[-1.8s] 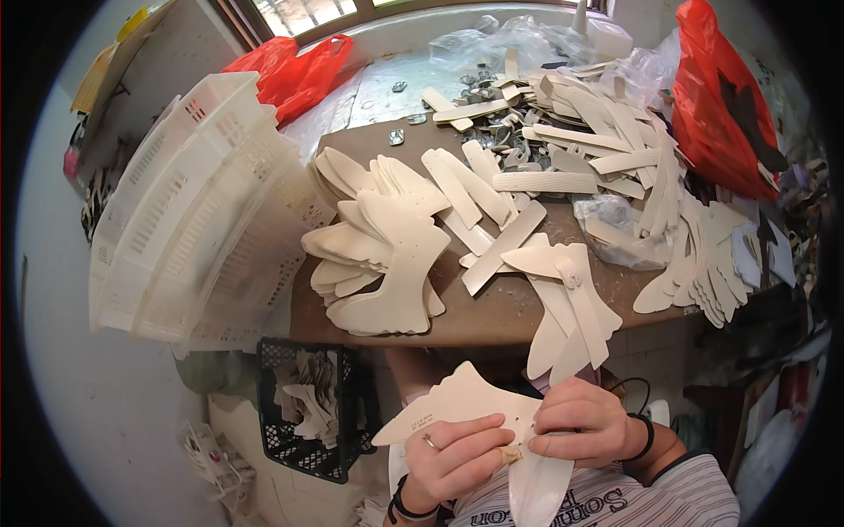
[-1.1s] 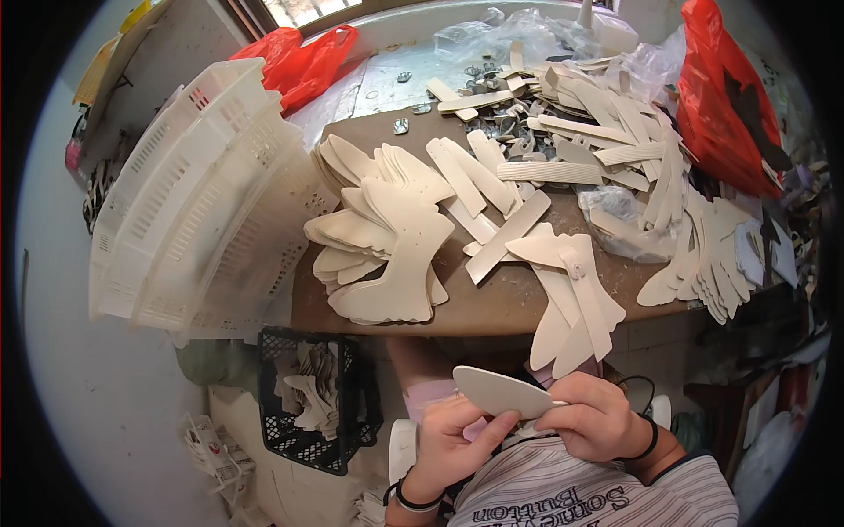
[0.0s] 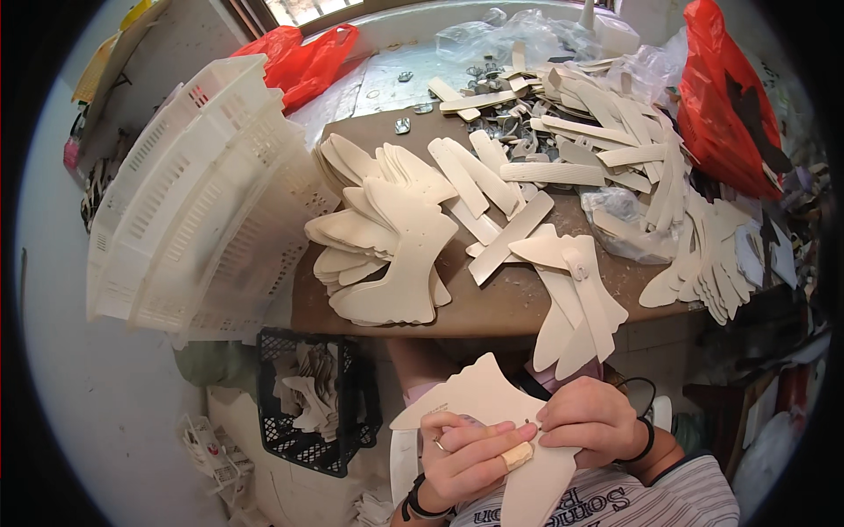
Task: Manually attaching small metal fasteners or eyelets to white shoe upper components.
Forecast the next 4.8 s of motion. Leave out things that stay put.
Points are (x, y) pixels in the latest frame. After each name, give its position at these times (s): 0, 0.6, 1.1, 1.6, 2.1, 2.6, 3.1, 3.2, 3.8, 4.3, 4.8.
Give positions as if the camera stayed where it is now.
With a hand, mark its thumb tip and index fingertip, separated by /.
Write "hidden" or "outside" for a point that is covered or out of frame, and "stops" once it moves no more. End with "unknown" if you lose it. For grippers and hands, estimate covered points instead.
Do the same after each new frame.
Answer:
white shoe upper with strap: (514, 419) (515, 425) (514, 439) (511, 447) (511, 432) (592, 273) (591, 260) stops
white strap: (512, 237) (512, 237) (512, 237) (512, 237) (512, 237) (512, 237) (533, 213) (535, 208) (498, 316) (519, 356) (526, 358)
small pronged buckle: hidden hidden hidden hidden hidden hidden hidden hidden (568, 234) (537, 338) (538, 353)
left hand: (525, 455)/(524, 445) (515, 460)/(524, 448) (511, 479)/(514, 476) (516, 482)/(510, 487) (507, 464)/(509, 460) (486, 334)/(466, 306) (527, 226)/(521, 210) (529, 219)/(519, 208) (486, 288)/(484, 269) (504, 344)/(500, 320) (514, 371)/(510, 349)
right hand: (553, 434)/(544, 435) (555, 468)/(544, 466) (562, 461)/(546, 456) (563, 462)/(551, 454) (553, 452)/(539, 447) (614, 270)/(608, 245) (536, 165)/(535, 157) (536, 173)/(543, 161) (571, 244)/(570, 235) (547, 338)/(528, 322) (542, 356)/(538, 339)

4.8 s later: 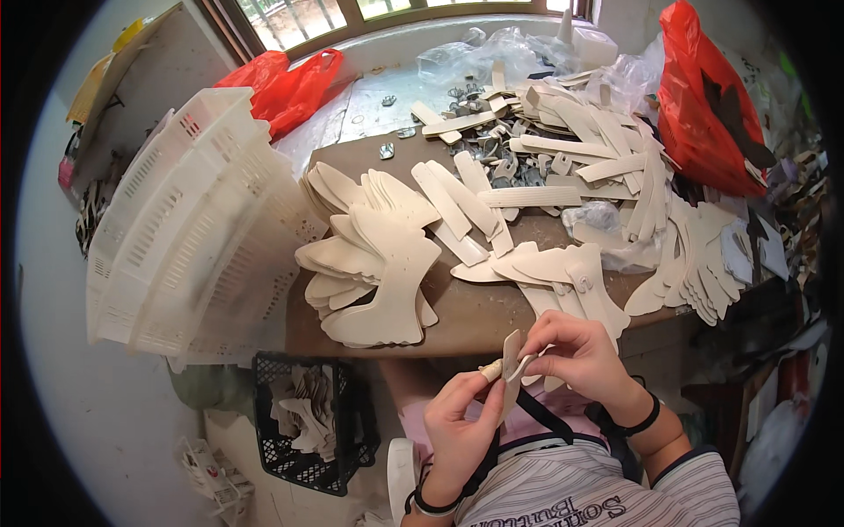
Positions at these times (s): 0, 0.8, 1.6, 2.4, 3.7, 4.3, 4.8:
white strap: (509, 373) (505, 389) (492, 399) (496, 402) (483, 406) (497, 422) (495, 394)
small pronged buckle: (522, 368) (513, 386) (487, 414) (487, 420) (500, 424) (510, 419) (534, 383)
left hand: (501, 386)/(496, 365) (500, 396)/(491, 385) (475, 417)/(476, 400) (485, 428)/(468, 411) (502, 431)/(485, 417) (502, 422)/(486, 411) (427, 307)/(398, 286)
right hand: (527, 370)/(522, 354) (512, 389)/(511, 370) (512, 411)/(515, 403) (504, 415)/(510, 404) (509, 421)/(505, 416) (504, 423)/(503, 412) (529, 398)/(531, 382)

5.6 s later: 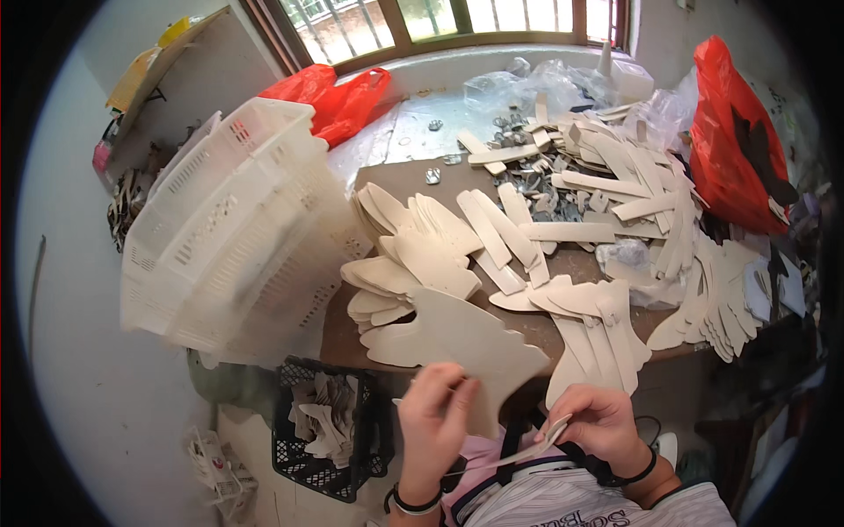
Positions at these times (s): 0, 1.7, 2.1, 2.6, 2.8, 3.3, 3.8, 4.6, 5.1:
white shoe upper: (477, 350) (548, 423) (546, 442) (536, 438) (529, 435) (524, 441) (550, 443) (608, 316) (608, 316)
white strap: (525, 453) hidden hidden hidden hidden hidden hidden (623, 333) (623, 333)
white strap: (567, 232) (567, 232) (567, 232) (567, 232) (567, 232) (567, 232) (567, 232) (561, 232) (519, 310)
small pronged buckle: (555, 431) hidden hidden hidden hidden hidden hidden (617, 299) (617, 299)
left hand: (467, 380)/(460, 374) (544, 442)/(544, 421) (523, 456)/(534, 435) (536, 475)/(538, 469) (532, 480)/(524, 483) (525, 485)/(526, 497) (527, 485)/(528, 482) (518, 377)/(508, 352) (497, 342)/(496, 327)
right hand: (553, 435)/(552, 419) (562, 418)/(567, 400) (563, 462)/(558, 454) (571, 477)/(555, 470) (572, 474)/(553, 467) (568, 477)/(554, 465) (574, 470)/(556, 472) (590, 240)/(589, 225) (538, 310)/(535, 308)

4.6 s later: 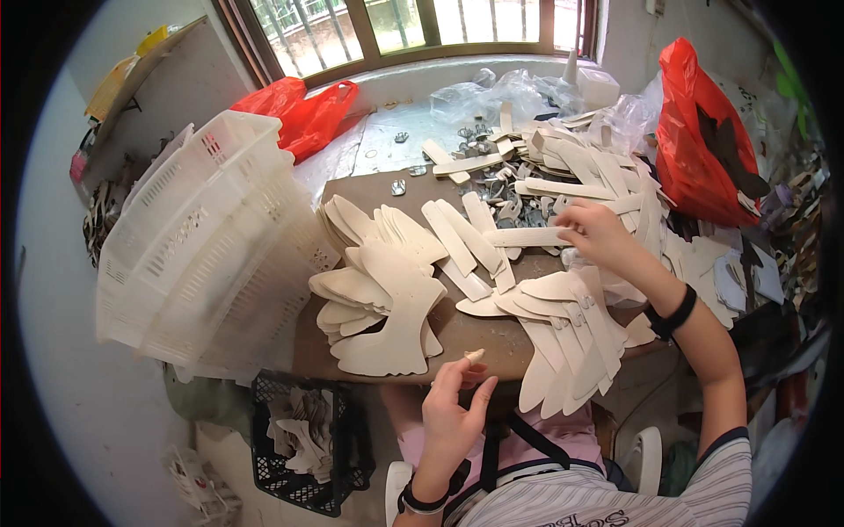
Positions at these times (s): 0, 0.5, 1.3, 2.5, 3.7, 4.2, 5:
white strap: (527, 237) (484, 314) (470, 402) (511, 399) (493, 430) (490, 429) (481, 451)
small pronged buckle: hidden hidden (519, 226) (515, 407) (489, 442) (477, 448) (481, 455)
left hand: (491, 381)/(479, 357) (467, 347)/(466, 332) (462, 389)/(461, 371) (500, 416)/(494, 401) (471, 443)/(478, 430) (483, 456)/(472, 439) (496, 458)/(481, 445)
right hand: (557, 244)/(556, 230) (507, 314)/(504, 312) (523, 232)/(532, 230) (522, 405)/(519, 399) (503, 443)/(507, 439) (492, 447)/(499, 434) (496, 446)/(499, 434)

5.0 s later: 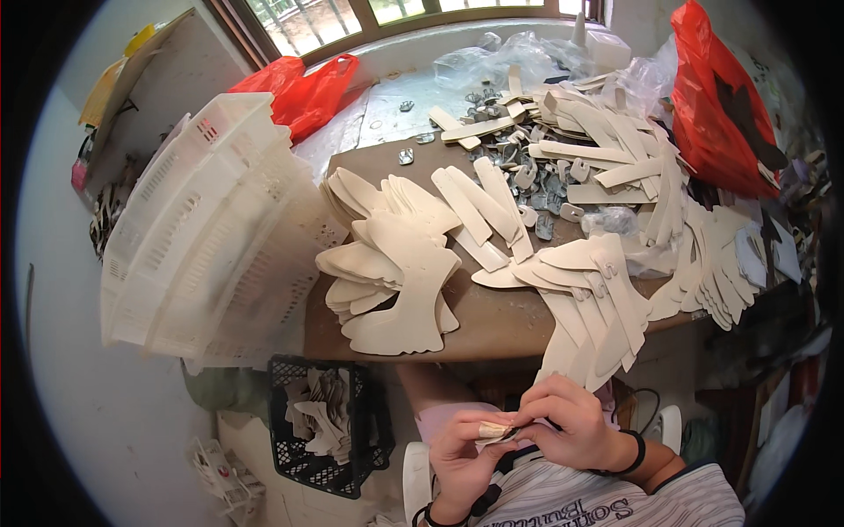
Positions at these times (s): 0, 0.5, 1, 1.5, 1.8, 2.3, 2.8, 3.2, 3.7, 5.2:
white shoe upper: (422, 277) (422, 277) (422, 277) (422, 277) (422, 277) (417, 265) (469, 322) (526, 369) (538, 379) (548, 438)
white strap: (501, 436) (520, 414) (519, 398) (533, 405) (529, 401) (526, 420) (521, 431) (550, 405) (553, 408) hidden
small pronged buckle: (501, 439) (514, 436) (523, 415) (535, 411) (529, 403) (552, 394) (553, 410) (568, 389) (568, 393) hidden
left hand: (517, 442)/(502, 428) (522, 439)/(515, 427) (524, 423)/(509, 410) (523, 411)/(503, 401) (529, 414)/(519, 407) (431, 300)/(393, 287) (449, 358)/(434, 346) (525, 408)/(519, 394) (536, 410)/(531, 395) (538, 447)/(544, 428)
right hand: (517, 429)/(520, 417) (523, 431)/(528, 419) (529, 415)/(530, 402) (536, 408)/(537, 401) (534, 408)/(533, 397) (551, 409)/(554, 389) (544, 417)/(546, 398) (559, 399)/(566, 379) (568, 396)/(567, 377) (574, 437)/(567, 441)

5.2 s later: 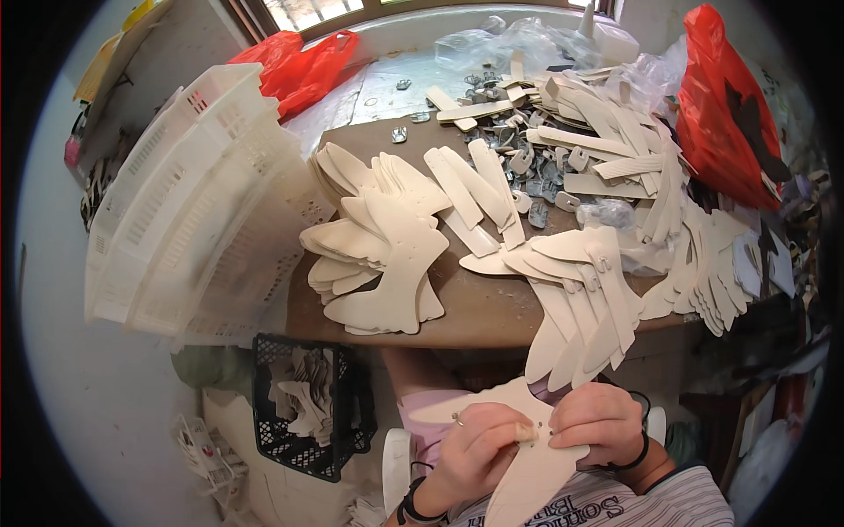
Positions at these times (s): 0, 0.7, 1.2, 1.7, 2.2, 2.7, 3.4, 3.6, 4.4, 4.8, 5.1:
white shoe upper: (531, 435) (513, 425) (509, 423) (521, 448) (602, 264) stops
white strap: (476, 184) (476, 184) (476, 184) (476, 184) (476, 184) (476, 184) (467, 175) (466, 164) (510, 379) (518, 381) (515, 385)
small pronged buckle: (567, 202) (567, 202) (567, 202) (567, 202) (567, 202) (542, 206) (566, 331) (576, 358) (536, 394) (530, 387) (533, 385)
left hand: (521, 442)/(527, 424) (514, 462)/(514, 457) (512, 461)/(508, 466) (514, 457)/(512, 444) (526, 397)/(520, 361) (418, 285)/(386, 262) (503, 205)/(463, 190) (503, 203)/(468, 186) (504, 395)/(500, 371) (511, 399)/(507, 379) (510, 406)/(506, 385)
right hand: (558, 435)/(550, 439) (558, 453)/(540, 449) (552, 453)/(540, 442) (543, 440)/(537, 438) (622, 274)/(617, 238) (540, 224)/(536, 208) (572, 334)/(553, 317) (580, 362)/(564, 347) (540, 396)/(527, 381) (533, 395)/(532, 380) (532, 393)/(530, 377)

